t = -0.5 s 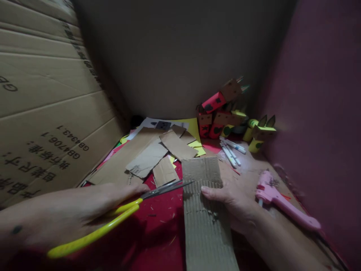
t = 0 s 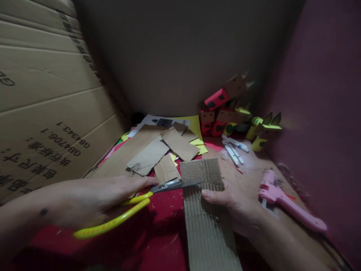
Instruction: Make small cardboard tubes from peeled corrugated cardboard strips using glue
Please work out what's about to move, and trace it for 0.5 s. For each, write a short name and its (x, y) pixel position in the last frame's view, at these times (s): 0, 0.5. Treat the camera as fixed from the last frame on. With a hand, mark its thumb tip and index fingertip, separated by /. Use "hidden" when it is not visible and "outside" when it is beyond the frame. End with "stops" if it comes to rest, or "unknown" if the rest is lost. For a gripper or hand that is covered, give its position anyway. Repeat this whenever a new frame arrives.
right hand: (203, 196)/(195, 172) (201, 199)/(191, 180)

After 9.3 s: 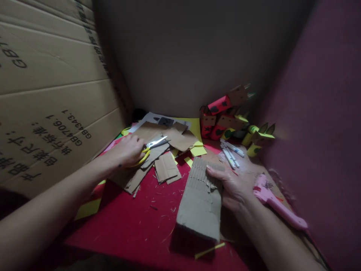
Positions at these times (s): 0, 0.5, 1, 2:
peeled corrugated cardboard piece for tube: (203, 187) (196, 160) (180, 144) (199, 165)
left hand: (148, 151)/(148, 148) (195, 168)/(194, 168) (179, 148)/(178, 149) (192, 171)/(197, 160)
right hand: (205, 168)/(205, 166) (208, 156)/(205, 155) (208, 141)/(211, 136) (209, 173)/(205, 175)

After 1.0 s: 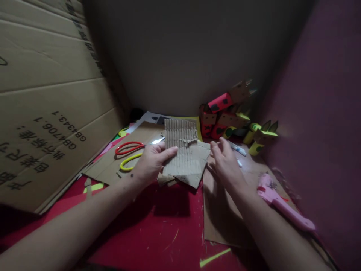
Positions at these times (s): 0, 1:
peeled corrugated cardboard piece for tube: (180, 145) (202, 166)
left hand: (179, 149)/(178, 150) (194, 173)/(199, 161)
right hand: (210, 140)/(213, 135) (212, 175)/(208, 177)

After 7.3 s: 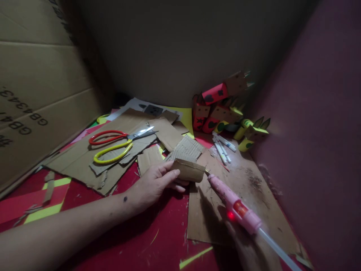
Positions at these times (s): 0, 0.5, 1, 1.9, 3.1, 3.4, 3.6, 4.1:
peeled corrugated cardboard piece for tube: (188, 170) (188, 170) (187, 163) (198, 180) (185, 191) stops
pink hot glue gun: (236, 205) hidden hidden (264, 200) stops
left hand: (184, 172)/(192, 167) (185, 173)/(192, 169) (182, 171)/(189, 164) (186, 184)/(195, 190) (181, 183)/(182, 185) (180, 183)/(184, 184) (181, 173)/(181, 183) (182, 170)/(181, 184)

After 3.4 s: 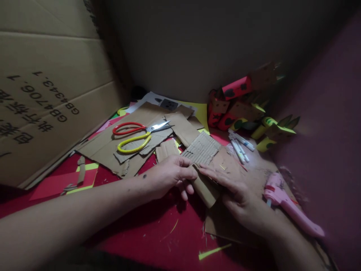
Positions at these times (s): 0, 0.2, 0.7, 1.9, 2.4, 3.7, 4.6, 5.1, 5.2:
peeled corrugated cardboard piece for tube: (204, 186) (203, 186) (203, 186) (206, 168) (207, 163) (209, 154) (219, 155) (218, 160) (221, 161)
left hand: (200, 177)/(203, 178) (201, 167)/(201, 177) (202, 164)/(200, 178) (200, 158)/(204, 163) (201, 160)/(202, 164) (204, 167)/(205, 165) (204, 166)/(204, 158) (204, 168)/(213, 164) (204, 169)/(214, 166)
right hand: (227, 197)/(200, 171) (228, 199)/(199, 171) (227, 202)/(199, 168) (222, 170)/(224, 176) (221, 164)/(215, 167) (215, 170)/(218, 163) (235, 158)/(233, 154) (221, 167)/(225, 158) (220, 168)/(224, 159)

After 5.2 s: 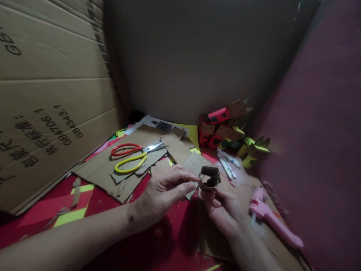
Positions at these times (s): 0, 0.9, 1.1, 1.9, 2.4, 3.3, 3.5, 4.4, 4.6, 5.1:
peeled corrugated cardboard piece for tube: (209, 178) (199, 182) (198, 186) (197, 191) (198, 189) (199, 181) (202, 178) (198, 181) stops
left hand: (193, 184)/(201, 182) (195, 196)/(203, 175) (194, 195)/(202, 179) (192, 197)/(197, 192) (192, 198)/(198, 192) (182, 162)/(183, 163) (188, 169)/(180, 178) (194, 180)/(180, 194) (193, 183)/(188, 196) (193, 178)/(196, 185)
right hand: (209, 184)/(212, 177) (201, 188)/(197, 181) (200, 188)/(194, 183) (198, 189)/(195, 188) (198, 189)/(196, 189) (211, 181)/(212, 184) (215, 180)/(219, 181) (208, 182)/(208, 184) (205, 184)/(199, 183) (205, 180)/(199, 180)

